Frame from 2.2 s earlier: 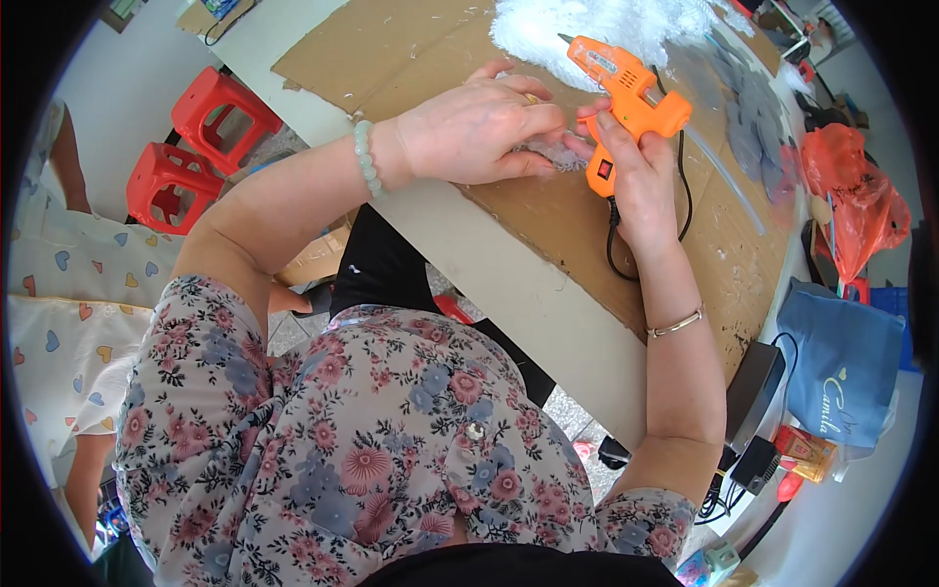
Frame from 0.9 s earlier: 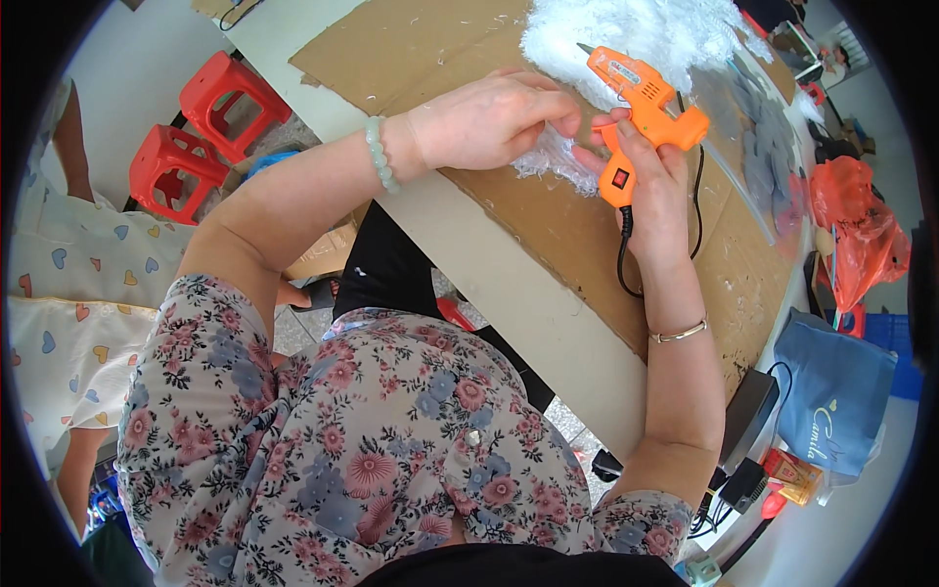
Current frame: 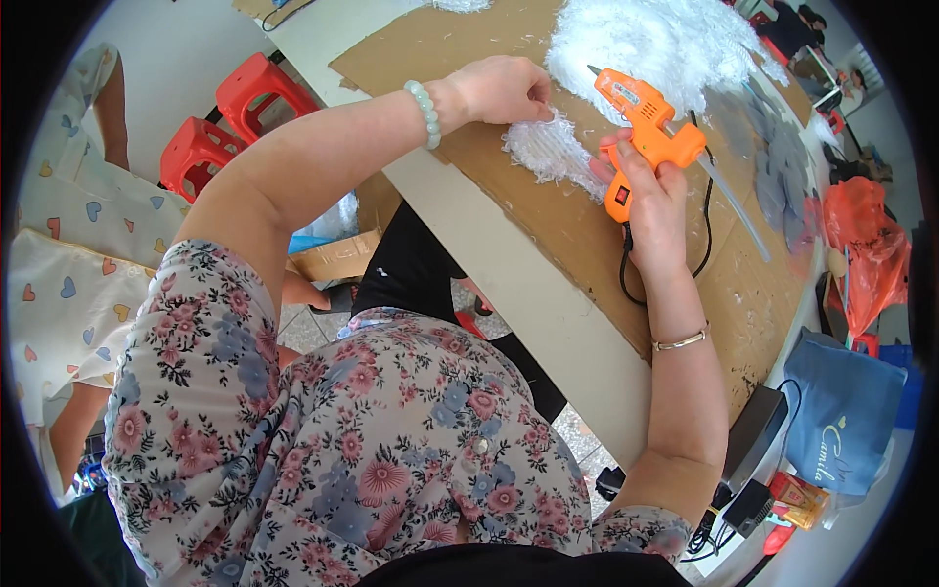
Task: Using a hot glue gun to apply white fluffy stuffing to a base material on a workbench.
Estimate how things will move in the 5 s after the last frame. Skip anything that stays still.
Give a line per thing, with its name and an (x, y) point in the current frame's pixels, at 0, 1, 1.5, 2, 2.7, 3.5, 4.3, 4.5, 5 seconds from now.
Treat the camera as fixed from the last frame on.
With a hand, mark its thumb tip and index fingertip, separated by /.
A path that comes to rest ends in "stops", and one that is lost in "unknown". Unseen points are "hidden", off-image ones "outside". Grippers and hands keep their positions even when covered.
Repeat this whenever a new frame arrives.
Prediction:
orange hot glue gun: (648, 129) (628, 144) (618, 139) (632, 145) (658, 147) (641, 151) (681, 143) (696, 159) (668, 169)
white fluffy wing-shaped fabric piece: (555, 151) (555, 152) (550, 151) (552, 152) (556, 158) (549, 174) (518, 105) (442, 5) outside
left hand: (547, 112)/(535, 101) (545, 98)/(544, 99) (542, 99)/(541, 97) (541, 100)/(540, 100) (537, 125)/(531, 110) (524, 159)/(528, 132) (487, 89)/(506, 55) (406, 10)/outside outside
right hand: (626, 144)/(616, 135) (606, 169)/(610, 176) (593, 158)/(601, 177) (611, 162)/(612, 183) (658, 148)/(635, 149) (630, 153)/(612, 160) (676, 150)/(653, 137) (695, 166)/(672, 152) (663, 176)/(642, 160)

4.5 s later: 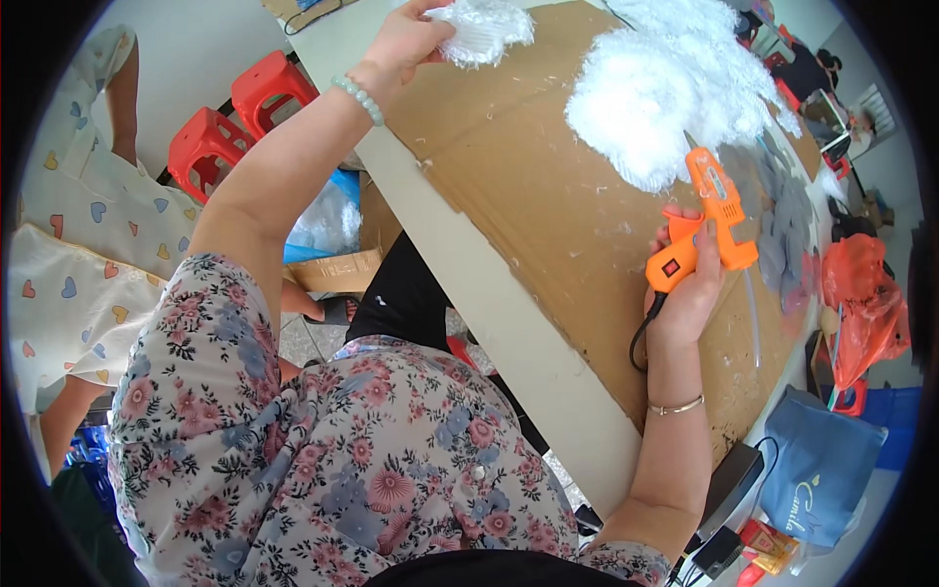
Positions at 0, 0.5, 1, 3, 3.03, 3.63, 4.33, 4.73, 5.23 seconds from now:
orange hot glue gun: (712, 217) (686, 226) (684, 221) (751, 225) (754, 224) (744, 218) (747, 225) (775, 205) (697, 190)
white fluffy wing-shaped fabric piece: (483, 29) outside (489, 1) hidden hidden hidden hidden hidden hidden
white fluffy wing-shaped fabric piece: hidden hidden hidden hidden hidden (642, 42) (535, 60) (584, 240) (585, 224)
left hand: (447, 28)/(447, 0) outside (473, 25)/(492, 3) (649, 31)/(650, 22) (649, 27)/(649, 19) (642, 17)/(647, 16) outside (584, 218)/(591, 197) (553, 189)/(547, 168)
right hand: (710, 224)/(690, 208) (681, 233)/(662, 215) (674, 227)/(659, 209) (730, 212)/(728, 204) (729, 212)/(728, 203) (714, 209)/(714, 200) (727, 213)/(727, 204) (758, 196)/(750, 182) (674, 196)/(662, 189)

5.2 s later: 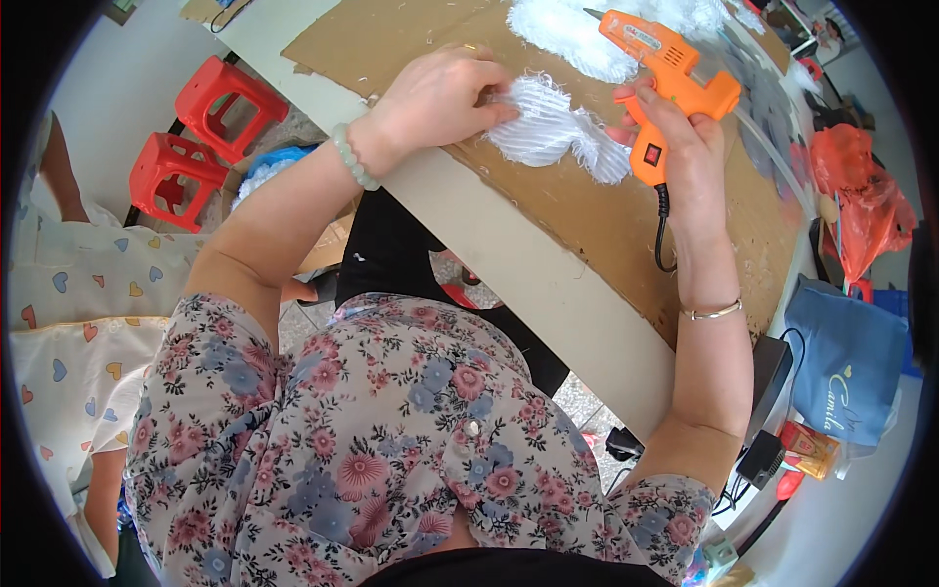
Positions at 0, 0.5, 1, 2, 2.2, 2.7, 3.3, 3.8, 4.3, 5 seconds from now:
orange hot glue gun: (673, 81) (684, 122) (695, 126) (682, 124) (694, 122) (682, 124) (668, 123) stops
white fluffy wing-shaped fabric piece: (555, 129) (557, 105) (585, 119) (552, 109) (564, 107) (577, 117) (572, 126) (574, 121) (558, 111) (558, 111)
left hand: (513, 99)/(500, 80) (516, 60)/(531, 41) (543, 113)/(553, 77) (521, 54)/(524, 43) (535, 39)/(534, 13) (540, 146)/(558, 115) (532, 150)/(558, 102) (540, 126)/(534, 100) (508, 72)/(510, 55) (404, 111)/(429, 37)
right hand: (649, 89)/(633, 82) (662, 131)/(649, 121) (669, 133)/(655, 118) (660, 138)/(644, 119) (670, 136)/(653, 118) (659, 139)/(644, 119) (649, 140)/(631, 123) (646, 143)/(627, 126) stops

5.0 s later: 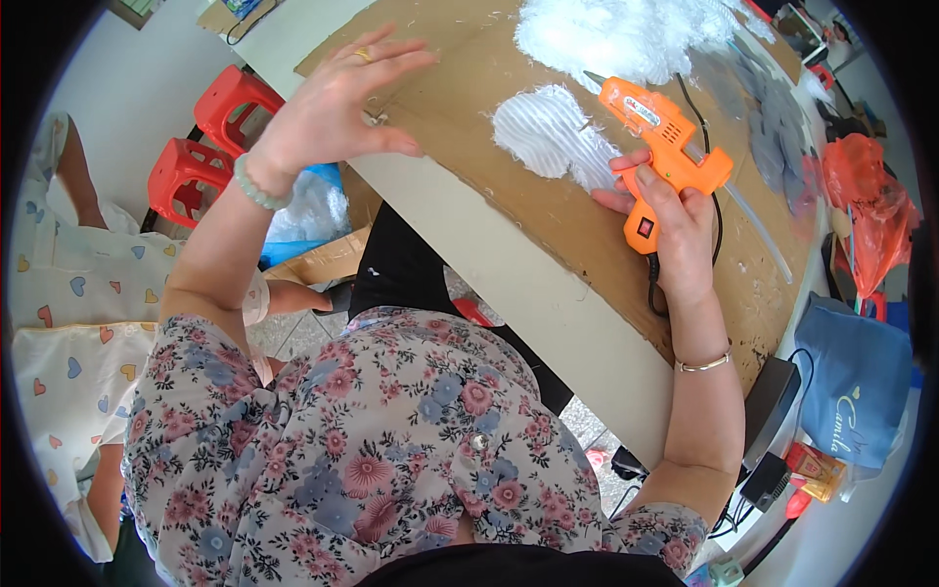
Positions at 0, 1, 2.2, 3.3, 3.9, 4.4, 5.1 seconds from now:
orange hot glue gun: (668, 147) (683, 150) (694, 150) (678, 143) (653, 151) (685, 133) (705, 134)
left hand: (404, 130)/(428, 56) (520, 70)/(517, 64) (472, 54)/(472, 47) (574, 198)/(578, 192) (575, 196)/(577, 190) (586, 155)/(590, 167) (588, 149)/(589, 175)
right hand: (648, 167)/(630, 153) (673, 171)/(657, 153) (668, 171)/(657, 147) (607, 207)/(609, 179) (603, 205)/(617, 133) (611, 190)/(619, 164) (627, 173)/(639, 142)

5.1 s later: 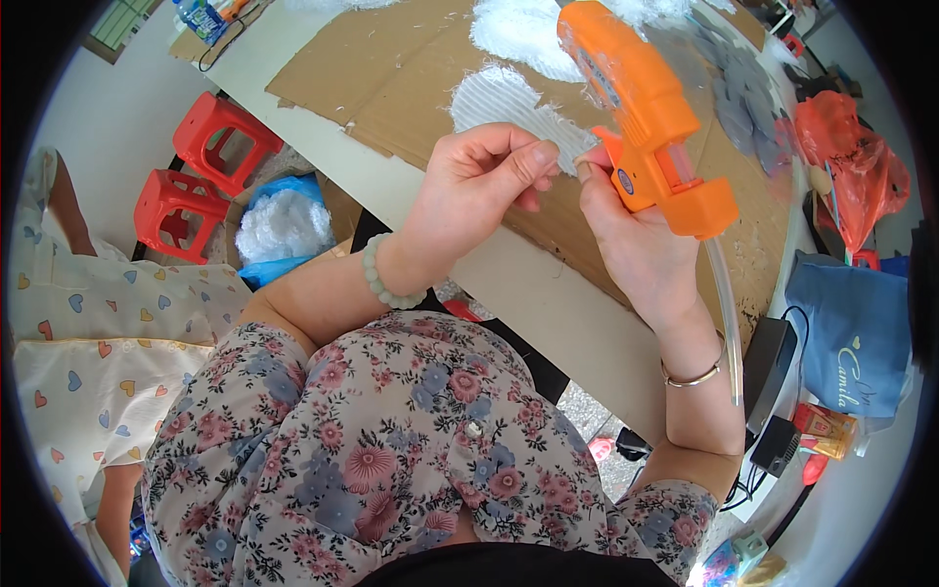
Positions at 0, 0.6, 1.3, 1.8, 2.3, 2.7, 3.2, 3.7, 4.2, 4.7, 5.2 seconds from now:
orange hot glue gun: (650, 125) (630, 139) (734, 168) (829, 320) (813, 296) (804, 277) (823, 269) (823, 207) (790, 170) (745, 146) (704, 111)
clear plastic wing-shaped cutout: hidden hidden hidden hidden (686, 104) (676, 60) (523, 68) (567, 118) (588, 136) stops
left hand: (547, 152)/(552, 172) (570, 171)/(551, 198) (543, 202)/(561, 197) (716, 21)/(725, 21) (687, 101)/(688, 93) (703, 47)/(706, 55) (507, 28)/(529, 31) (554, 78)/(576, 82) (586, 89)/(589, 91) (566, 92)/(590, 100) (578, 103)/(610, 96)
right hand: (583, 167)/(592, 139) (555, 205)/(608, 105) (675, 169)/(677, 161) (810, 279)/(810, 249) (790, 256)/(784, 231) (777, 245)/(769, 222) (781, 243)/(792, 209) (760, 192)/(769, 141) (727, 160)/(729, 117) (690, 147)/(693, 106) (663, 114)/(649, 94)

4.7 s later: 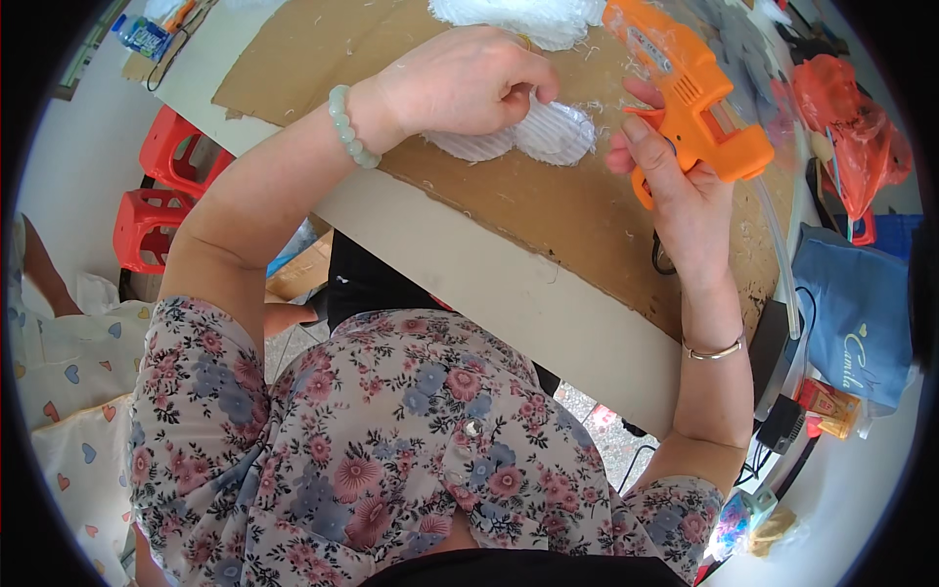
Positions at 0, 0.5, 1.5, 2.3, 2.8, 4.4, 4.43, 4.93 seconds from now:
orange hot glue gun: (690, 106) (647, 85) (636, 111) (637, 104) (659, 99) (592, 23) (593, 23) (589, 36)
clear plastic wing-shaped cutout: (540, 125) (542, 123) (516, 122) (527, 130) (523, 128) (551, 143) (552, 143) (539, 159)
left hand: (516, 89)/(539, 94) (528, 98)/(557, 87) (480, 71)/(472, 70) (502, 88)/(505, 65) (484, 99)/(493, 72) (533, 136)/(504, 100) (530, 138)/(503, 100) (508, 117)/(497, 97)
right hand: (637, 116)/(636, 80) (609, 93)/(594, 79) (598, 123)/(598, 106) (595, 123)/(597, 104) (617, 111)/(610, 92) (558, 39)/(538, 29) (557, 39)/(536, 30) (560, 51)/(542, 46)

